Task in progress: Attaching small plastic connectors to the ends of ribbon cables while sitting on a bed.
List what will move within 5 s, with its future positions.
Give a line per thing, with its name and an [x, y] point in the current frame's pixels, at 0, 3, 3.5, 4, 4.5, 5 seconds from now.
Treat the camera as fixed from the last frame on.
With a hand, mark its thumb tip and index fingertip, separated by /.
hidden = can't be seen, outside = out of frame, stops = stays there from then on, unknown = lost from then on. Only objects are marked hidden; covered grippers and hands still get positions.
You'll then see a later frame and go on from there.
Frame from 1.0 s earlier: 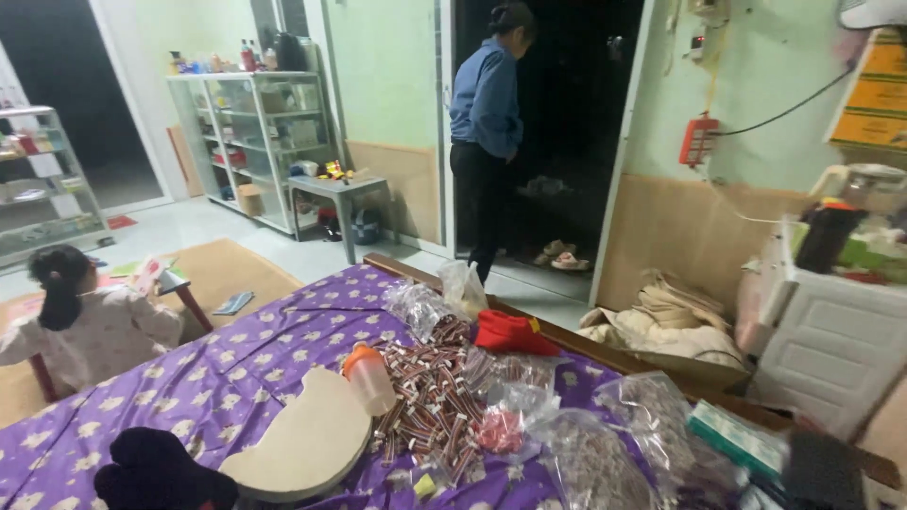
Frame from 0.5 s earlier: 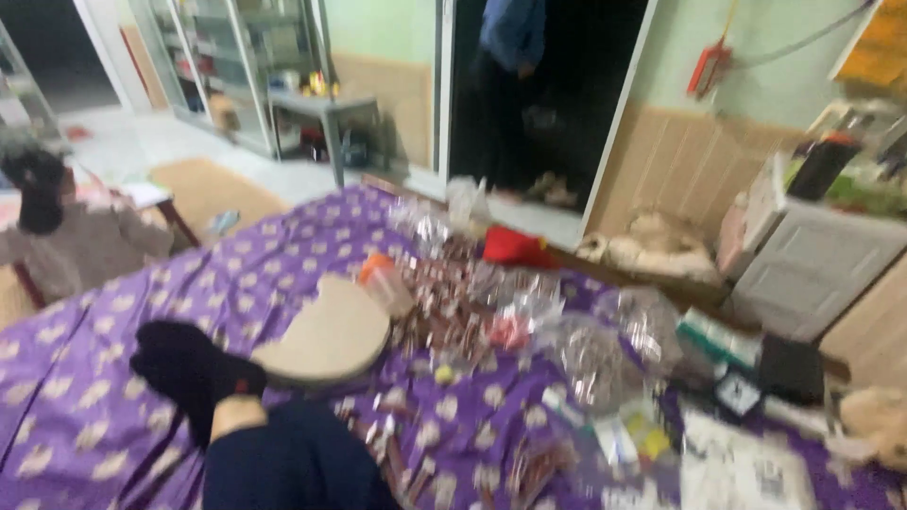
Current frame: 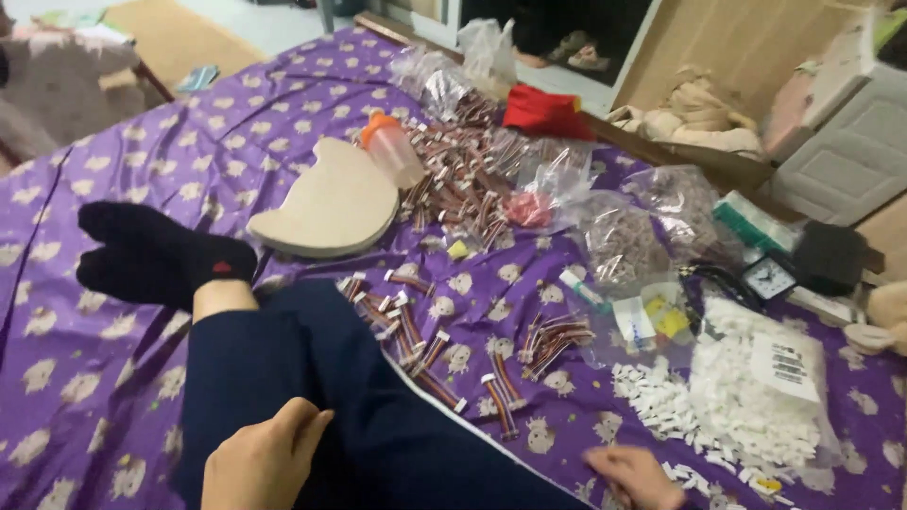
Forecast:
multicolored ribbon cable: hidden hidden hidden [476, 464] [474, 507] [449, 476]

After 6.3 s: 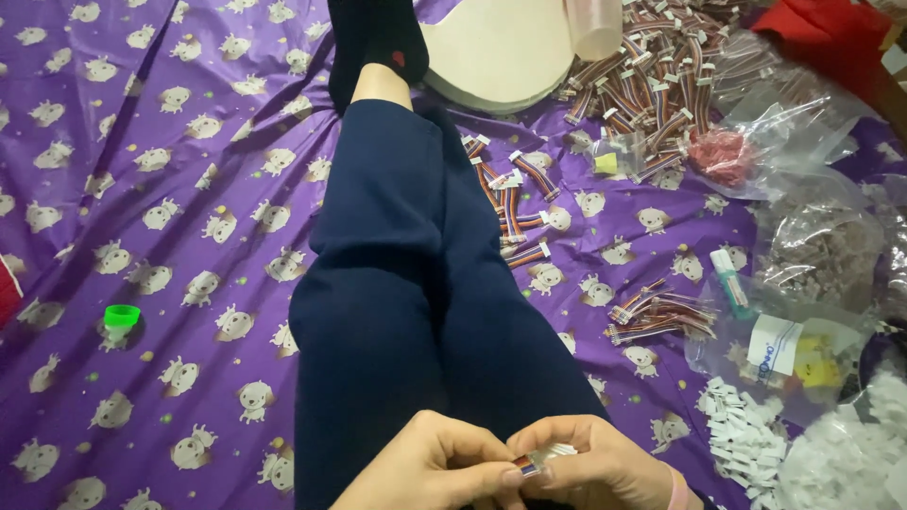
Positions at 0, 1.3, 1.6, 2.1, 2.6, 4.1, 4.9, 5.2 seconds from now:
multicolored ribbon cable: [523, 466] [512, 463] [510, 462] [511, 465] [510, 465] [491, 454] stops
left hand: [525, 476]/[524, 498] [518, 469]/[507, 492] [514, 468]/[508, 492] [517, 473]/[508, 495] [515, 471]/[507, 498] [488, 457]/[483, 483] [489, 449]/[488, 489] [495, 470]/[500, 488]
right hand: [524, 471]/[508, 456] [529, 458]/[515, 446] [529, 459]/[519, 444] [529, 458]/[519, 446] [527, 460]/[517, 450] [501, 458]/[498, 449] stops

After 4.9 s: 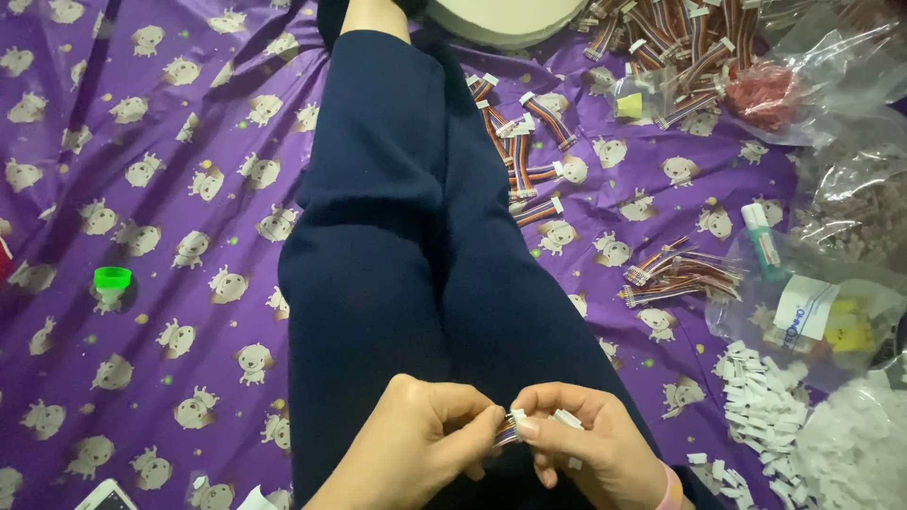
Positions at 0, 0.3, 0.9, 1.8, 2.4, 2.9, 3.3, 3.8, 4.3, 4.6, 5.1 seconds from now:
multicolored ribbon cable: [503, 431] [503, 424] [493, 427] [499, 424] [488, 412] [496, 409] [498, 414] [501, 414] [510, 299] [662, 188] [662, 188]
bundle of ribbon cables: [680, 275] [680, 275] [680, 275] [680, 275] [680, 275] [680, 275] [680, 275] [680, 275] [680, 275] [673, 265] [628, 305]
left hand: [499, 415]/[499, 455] [507, 438]/[511, 454] [489, 438]/[450, 458] [495, 433]/[464, 454] [486, 414]/[483, 430] [496, 412]/[491, 425] [494, 409]/[485, 427] [488, 409]/[482, 429] [483, 342]/[474, 265] [495, 345]/[491, 285] [505, 357]/[512, 329]
right hand: [518, 421]/[512, 419] [518, 418]/[511, 411] [506, 428]/[504, 421] [514, 432]/[509, 417] [509, 418]/[496, 410] [510, 415]/[503, 406] [514, 417]/[503, 414] [515, 415]/[504, 414] [571, 318]/[566, 308] [672, 250]/[682, 199] [661, 290]/[650, 268]

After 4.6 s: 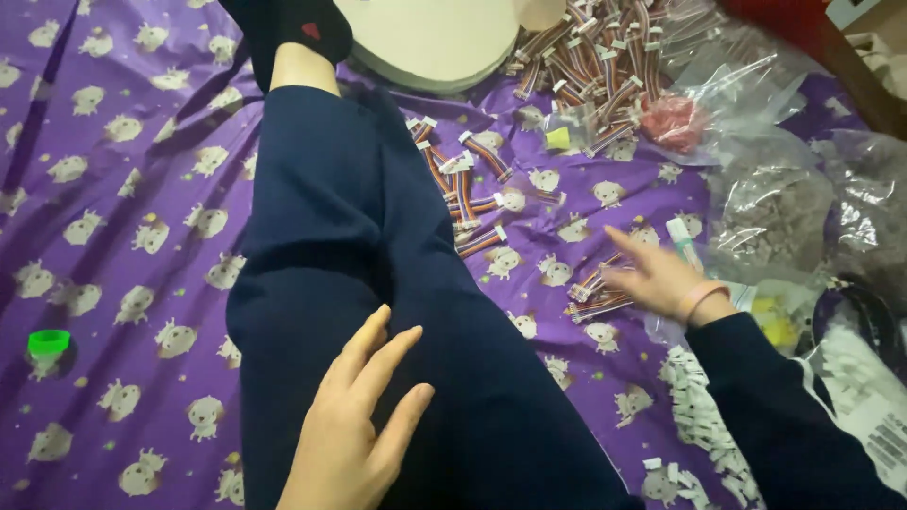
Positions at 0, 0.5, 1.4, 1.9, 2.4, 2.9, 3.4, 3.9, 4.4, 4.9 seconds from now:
bundle of ribbon cables: [604, 289] [562, 332] [409, 437] [407, 414] stops
multicolored ribbon cable: hidden hidden hidden [407, 465] [425, 473] [455, 493] [465, 473] [438, 492] outside outside
handful of white plastic connectors: hidden hidden hidden hidden hidden hidden hidden [504, 460] [517, 470] [531, 481]
left hand: [425, 388]/[419, 329] [437, 398]/[447, 368] [388, 470]/[376, 492] outside/[456, 490] [412, 429]/[450, 425] [484, 494]/outside [474, 485]/[483, 507] [440, 508]/outside outside outside
right hand: [599, 276]/[604, 227] [590, 315]/[578, 295] outside outside outside [466, 459]/[446, 479] [472, 442]/[469, 474] [474, 468]/[451, 433] outside [489, 503]/[478, 509]

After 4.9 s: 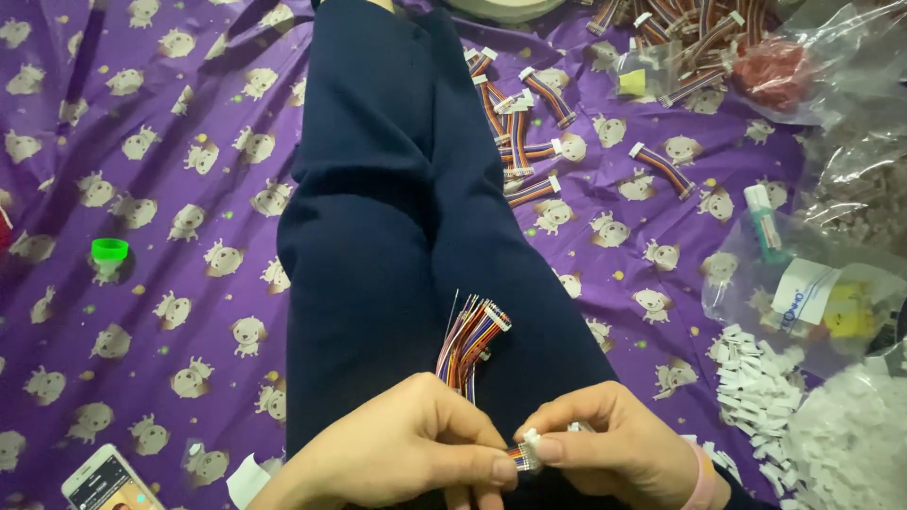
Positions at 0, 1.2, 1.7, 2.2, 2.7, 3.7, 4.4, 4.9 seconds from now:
multicolored ribbon cable: [517, 458] [502, 425] [502, 410] [486, 421] [490, 419] [485, 407] [489, 404] [498, 387]
handful of white plastic connectors: [578, 428] [573, 418] [568, 414] [564, 414] [555, 412] [553, 408] [550, 405] [562, 385]
left hand: [519, 471]/[508, 498] [508, 427]/[489, 462] [501, 421]/[482, 453] [484, 406]/[475, 447] [486, 424]/[466, 458] [482, 407]/[469, 415] [481, 404]/[472, 410] [496, 393]/[499, 377]
right hand: [533, 442]/[519, 447] [517, 424]/[511, 418] [513, 413]/[510, 406] [511, 416]/[503, 411] [504, 417]/[499, 414] [504, 409]/[498, 403] [506, 403]/[497, 398] [519, 385]/[510, 383]

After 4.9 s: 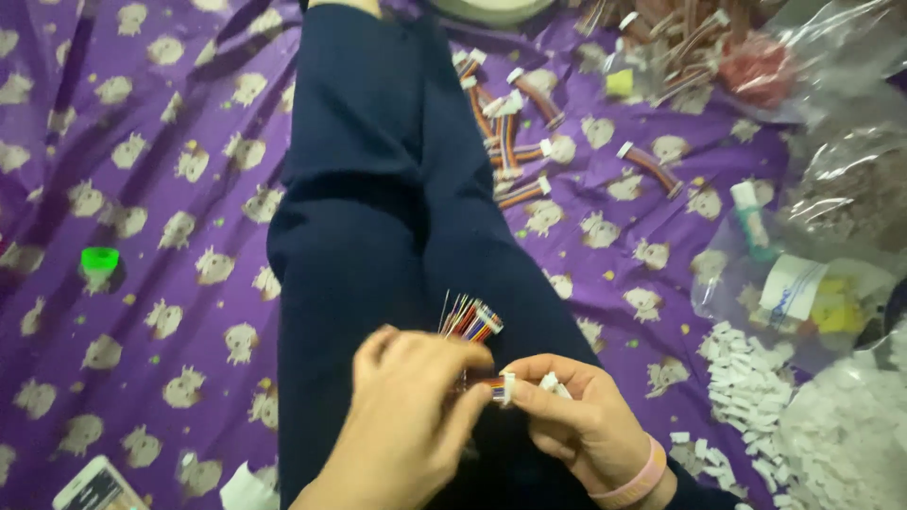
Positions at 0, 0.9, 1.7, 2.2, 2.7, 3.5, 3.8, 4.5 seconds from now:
bundle of ribbon cables: [466, 322] [461, 334] [452, 337] stops
multicolored ribbon cable: [490, 388] [548, 315] hidden hidden hidden hidden hidden hidden
multicolored ribbon cable: hidden hidden [512, 353] [485, 377] [512, 390] [516, 398] [517, 397] [529, 380]
handful of white plastic connectors: [554, 385] hidden [572, 434] [563, 446] [590, 387] [589, 390] [590, 387] hidden
left hand: [487, 394]/[490, 378] [476, 374]/[450, 367] [539, 405]/[560, 392] [501, 362]/[527, 363] [533, 401]/[512, 459] [544, 414]/[543, 452] [542, 410]/[544, 449] [534, 392]/[548, 403]
right hand: [512, 387]/[503, 385] [609, 306]/[607, 325] [518, 427]/[500, 408] [507, 447]/[481, 429] [525, 382]/[514, 390] [519, 393]/[504, 384] [530, 394]/[515, 392] [545, 352]/[520, 364]

